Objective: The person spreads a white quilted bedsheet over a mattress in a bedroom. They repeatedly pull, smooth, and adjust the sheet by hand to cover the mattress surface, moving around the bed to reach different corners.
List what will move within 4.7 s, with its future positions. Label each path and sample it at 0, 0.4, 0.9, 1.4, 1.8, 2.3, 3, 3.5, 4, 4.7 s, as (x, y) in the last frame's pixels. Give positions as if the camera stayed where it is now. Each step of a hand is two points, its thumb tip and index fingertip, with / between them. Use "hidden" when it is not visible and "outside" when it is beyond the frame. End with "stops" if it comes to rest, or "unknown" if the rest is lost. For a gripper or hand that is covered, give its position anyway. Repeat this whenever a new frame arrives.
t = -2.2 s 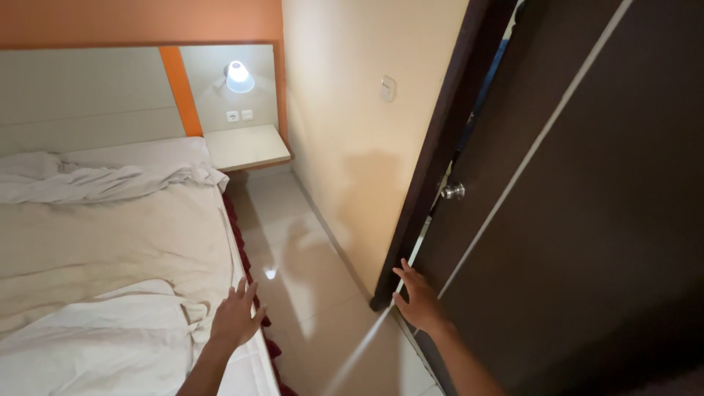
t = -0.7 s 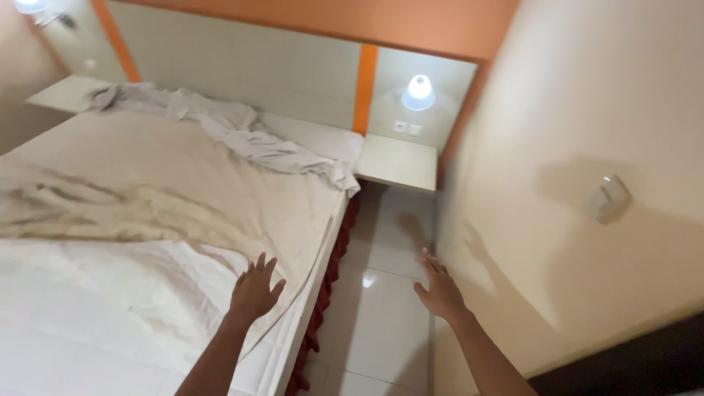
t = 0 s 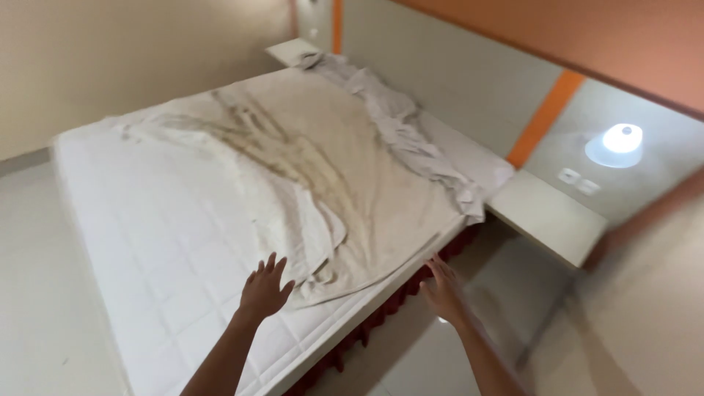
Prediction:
white quilted bedsheet with beige stained side: (308, 171) (308, 171) (308, 171) (308, 171) (324, 116) (328, 126) (339, 133) (345, 141) (342, 146) (346, 131)
left hand: (293, 281)/(282, 256) (276, 273)/(264, 252) (287, 260)/(272, 250) (306, 236)/(293, 222) (302, 231)/(294, 216) (300, 231)/(297, 222) (294, 232)/(293, 222) (311, 227)/(300, 209) (295, 225)/(292, 213) (290, 250)/(277, 239)
right hand: (422, 282)/(426, 260) (389, 253)/(387, 233) (360, 233)/(357, 217) (341, 225)/(336, 205) (326, 227)/(325, 207) (325, 218)/(321, 213) (324, 217)/(319, 213) (326, 220)/(318, 204) (312, 216)/(304, 202) (310, 237)/(305, 223)

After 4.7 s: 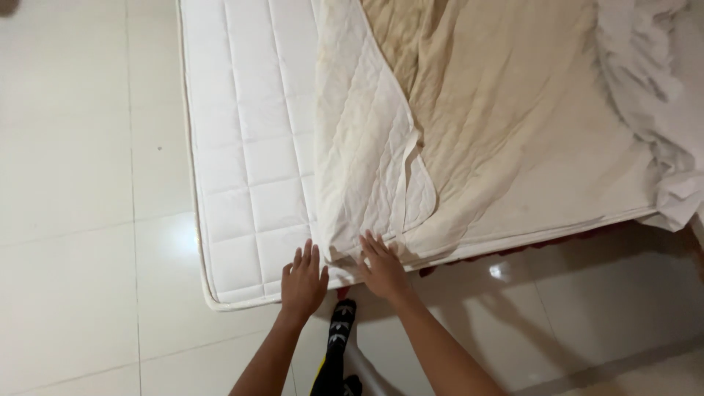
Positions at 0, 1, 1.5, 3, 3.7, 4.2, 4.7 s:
left hand: (325, 268)/(314, 245) (169, 355)/(151, 311) (30, 374)/(14, 329) outside outside outside outside
right hand: (359, 261)/(361, 235) (419, 335)/(437, 292) (336, 357)/(357, 308) (257, 115)/(269, 74) outside outside outside

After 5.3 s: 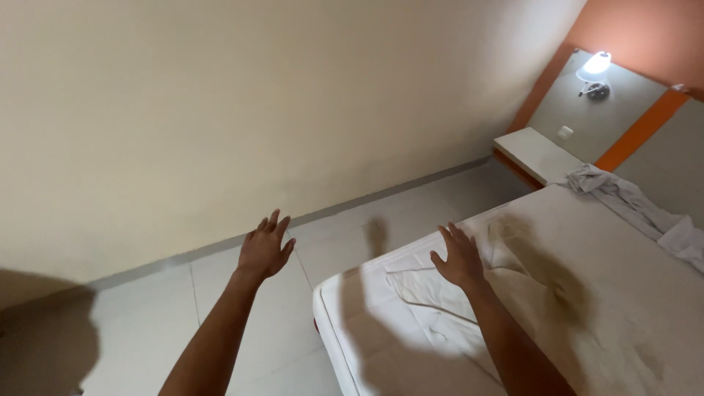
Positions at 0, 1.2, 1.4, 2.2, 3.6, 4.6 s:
white quilted bedsheet with beige stained side: (583, 308) (583, 308) (583, 308) (583, 308) (583, 308) (597, 281)
left hand: (292, 241)/(285, 217) (335, 131)/(341, 118) (352, 126)/(357, 116) (424, 131)/(435, 126) (507, 235)/(517, 236) (535, 260)/(541, 263)
right hand: (432, 253)/(441, 226) (435, 176)/(453, 163) (445, 180)/(465, 170) (472, 205)/(497, 202) (528, 272)/(549, 280) (548, 329)/(568, 326)

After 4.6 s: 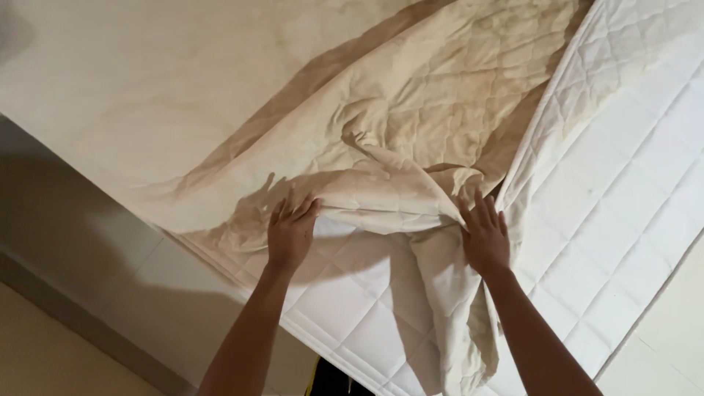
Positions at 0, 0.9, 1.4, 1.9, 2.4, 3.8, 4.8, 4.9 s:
white quilted bedsheet with beige stained side: (352, 93) (345, 90) (344, 73) (432, 37) stops
left hand: (316, 213)/(319, 199) (326, 239)/(331, 226) (303, 245)/(310, 232) (302, 276)/(302, 252) (328, 363)/(322, 327) outside outside outside/(638, 385)
right hand: (463, 229)/(460, 196) (377, 237)/(364, 213) (358, 251)/(349, 227) (387, 270)/(386, 236) (534, 357)/(559, 319) outside outside outside

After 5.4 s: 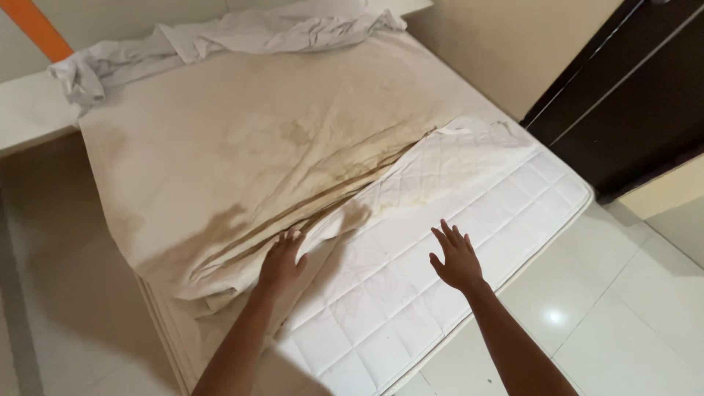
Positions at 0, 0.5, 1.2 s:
left hand: (306, 256)/(303, 235) (364, 210)/(355, 198) (396, 185)/(381, 168)
right hand: (431, 256)/(434, 228) (424, 183)/(417, 167) (406, 169)/(393, 151)

